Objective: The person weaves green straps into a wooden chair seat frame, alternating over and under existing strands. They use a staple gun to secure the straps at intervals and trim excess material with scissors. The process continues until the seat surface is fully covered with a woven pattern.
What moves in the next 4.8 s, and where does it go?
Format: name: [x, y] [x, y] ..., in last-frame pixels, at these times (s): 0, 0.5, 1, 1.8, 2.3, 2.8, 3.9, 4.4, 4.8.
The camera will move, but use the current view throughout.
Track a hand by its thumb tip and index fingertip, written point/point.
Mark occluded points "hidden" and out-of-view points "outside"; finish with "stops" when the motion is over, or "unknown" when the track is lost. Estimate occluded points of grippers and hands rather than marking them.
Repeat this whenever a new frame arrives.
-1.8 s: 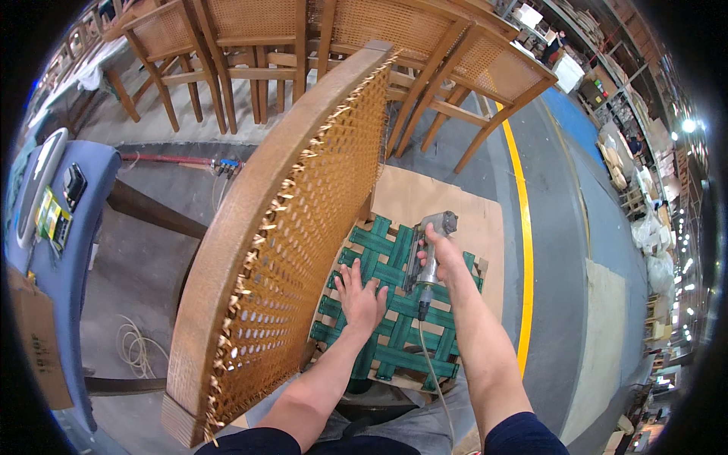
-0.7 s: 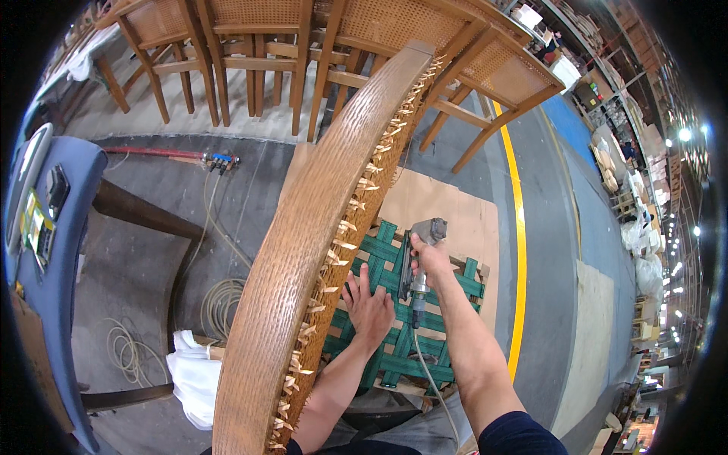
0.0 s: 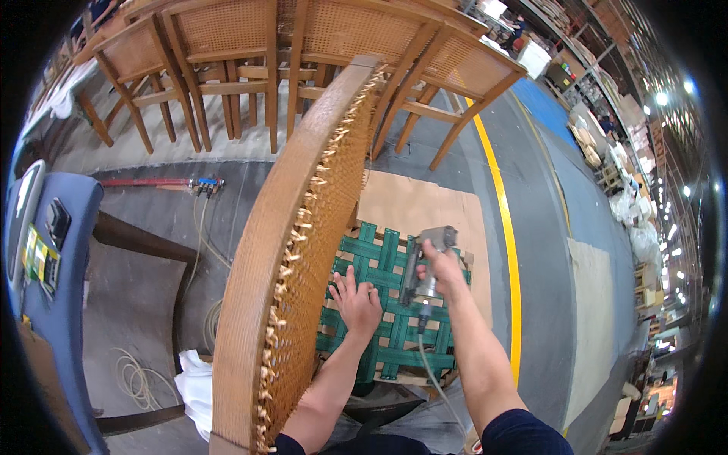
gray pneumatic staple gun: [429, 264] [524, 389] [479, 422] [472, 444] [472, 444] [472, 444] [472, 444] [466, 452] [489, 453]
long green webbing strap: [369, 364] [357, 368] [359, 371] [358, 385] [350, 368] [342, 376] [342, 358] [355, 364] [367, 368]
left hand: [377, 290]/[373, 286] [351, 353]/[344, 361] [353, 351]/[349, 349] [359, 368]/[356, 372] [345, 399]/[340, 395] [339, 361]/[351, 363] [339, 332]/[345, 334] [348, 338]/[355, 341] [359, 341]/[366, 343]
right hand: [429, 239]/[429, 245] [536, 372]/[529, 376] [499, 409]/[489, 410] [456, 400]/[456, 397] [337, 363]/[337, 366] [332, 357]/[339, 350] [464, 425]/[467, 422] [466, 450]/[479, 444] [492, 440]/[495, 435]

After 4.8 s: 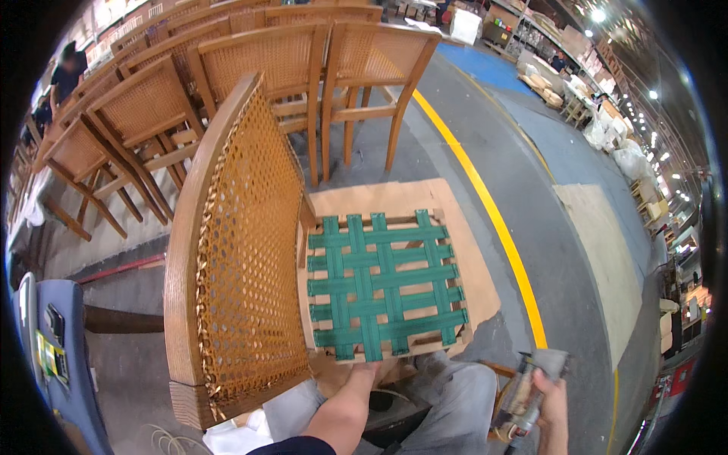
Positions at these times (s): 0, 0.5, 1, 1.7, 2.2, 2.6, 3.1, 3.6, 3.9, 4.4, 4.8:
gray pneumatic staple gun: [535, 390] [399, 379] [394, 376] [394, 381] [441, 390] [406, 378] [391, 372] [383, 372] [373, 378] [561, 391] [537, 401]
long green webbing strap: [373, 355] [370, 357] [372, 358] [372, 357] [375, 383] [358, 351] [357, 347] [359, 347] [356, 347] [347, 344] [345, 387]
left hand: [357, 334]/[364, 333] [361, 344]/[370, 343] [370, 346]/[374, 346] [377, 365]/[378, 367] [373, 387]/[379, 381] [359, 325]/[365, 335] [372, 332]/[361, 325] [369, 330]/[365, 328] [366, 327]/[364, 327] [345, 338]/[338, 327] [349, 367]/[348, 368]
right hand: [530, 375]/[531, 369] [385, 371]/[388, 377] [378, 369]/[381, 374] [383, 372]/[385, 379] [428, 367]/[428, 369] [392, 366]/[393, 370] [381, 365]/[384, 372] [377, 368]/[380, 373] [366, 371]/[371, 374] [555, 368]/[548, 373] [525, 383]/[514, 386]

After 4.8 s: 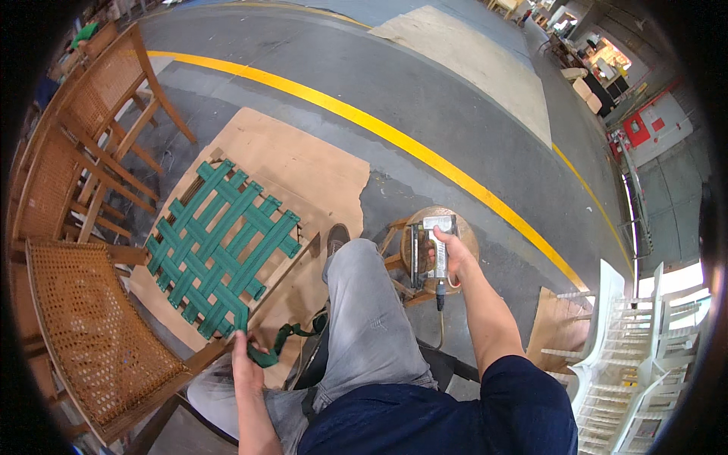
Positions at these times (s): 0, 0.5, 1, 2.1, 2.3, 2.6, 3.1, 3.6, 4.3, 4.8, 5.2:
long green webbing strap: [257, 350] [255, 343] [233, 341] [227, 345] [233, 323] [231, 328] [213, 329] [235, 320] [259, 291] [261, 341] [273, 331]
red and white handled scissors: [454, 276] [455, 269] [444, 248] [443, 236] [468, 259] [460, 257] stops
cane-backed wooden chair with green webbed seat: [159, 290] [159, 290] [159, 290] [159, 290] [159, 290] [159, 290] [161, 303] [153, 319] stops
left hand: [243, 333]/[247, 333] [260, 336]/[263, 342] [213, 322]/[222, 321] [211, 332]/[214, 321] [213, 317]/[217, 307] [216, 330]/[222, 317] [201, 332]/[201, 315] [212, 319]/[214, 301] [231, 353]/[251, 344] [288, 344]/[312, 344] [318, 346]/[323, 351]
right hand: [430, 225]/[424, 234] [451, 256]/[458, 244] [435, 251]/[441, 229] [434, 235]/[449, 218] [465, 261]/[475, 247] [359, 218]/[359, 204] [288, 215]/[300, 217] [261, 326]/[243, 301] [363, 162]/[342, 163] [255, 308]/[244, 307] [274, 346]/[278, 345]

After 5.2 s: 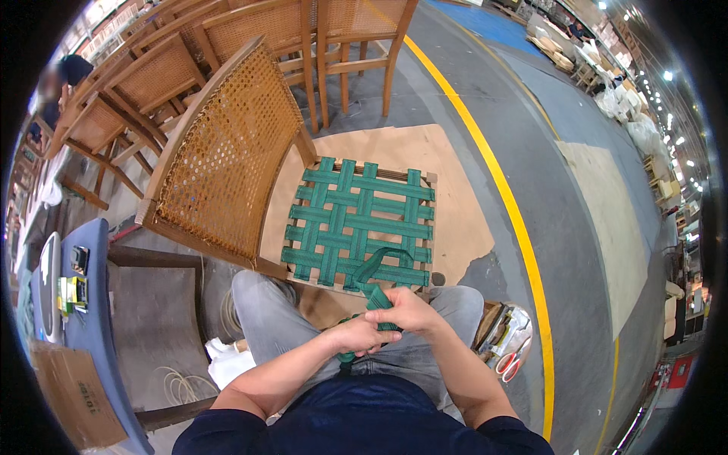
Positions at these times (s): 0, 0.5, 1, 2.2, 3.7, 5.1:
long green webbing strap: [379, 299] [392, 282] [438, 269] [387, 276] [389, 219] [389, 201]
left hand: [397, 334]/[390, 341] [381, 303]/[384, 285] [356, 335]/[368, 314] [380, 256]/[382, 257] [375, 205]/[387, 205] [383, 193]/[383, 186]
right hand: [374, 308]/[374, 310] [442, 298]/[413, 304] [506, 200]/[489, 199] [392, 244]/[394, 251] [393, 205]/[398, 203] [394, 192]/[395, 190]

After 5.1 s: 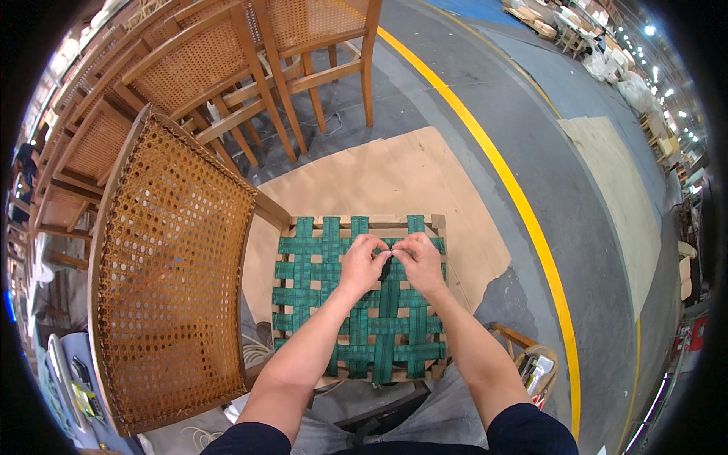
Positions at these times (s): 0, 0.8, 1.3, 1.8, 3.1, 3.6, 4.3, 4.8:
gray pneumatic staple gun: [538, 373] [538, 373] [538, 373] [543, 379] [397, 236] [392, 235] [413, 241] [550, 370]
long green webbing strap: [390, 262] [398, 264] [389, 284] hidden [392, 294] [393, 296] [397, 297] [383, 364]
left hand: [382, 251]/[381, 240] [396, 242]/[392, 220] [391, 241]/[387, 218] unknown
right hand: [395, 250]/[397, 245] [402, 215]/[406, 212] [536, 382]/[541, 386] [544, 377]/[553, 362] [393, 214]/[399, 223] [386, 216]/[392, 224] [408, 221]/[416, 226] [558, 343]/[557, 345]

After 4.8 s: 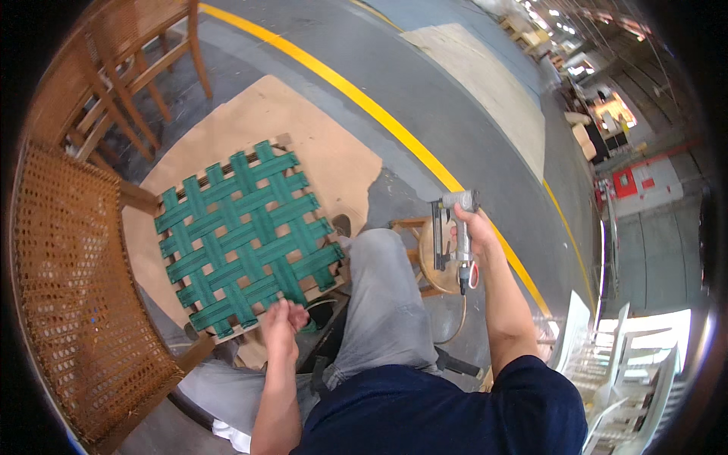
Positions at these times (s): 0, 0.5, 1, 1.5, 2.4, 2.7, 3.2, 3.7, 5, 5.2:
gray pneumatic staple gun: [457, 230] [455, 263] [451, 293] [451, 293] [451, 293] [451, 293] [459, 296] [420, 300] [329, 311] [341, 309]
long green webbing strap: [292, 296] [295, 299] [291, 292] [303, 297] [319, 327] [300, 305] [298, 295] [315, 287] [321, 282] [324, 283]
left hand: [282, 297]/[288, 299] [293, 292]/[292, 293] [297, 287]/[295, 289] [321, 326]/[323, 326] [278, 293]/[290, 286] [275, 286]/[285, 282] [275, 279]/[281, 275] [278, 278]/[285, 272] [295, 277]/[303, 273] [307, 280]/[314, 282]
right hand: [452, 204]/[454, 208] [455, 237]/[444, 245] [428, 258]/[428, 249] [297, 304]/[304, 305] [298, 309]/[306, 299] [323, 325]/[323, 311] [457, 291]/[465, 286] [403, 284]/[406, 277] [312, 308]/[320, 311] [321, 304]/[327, 307]

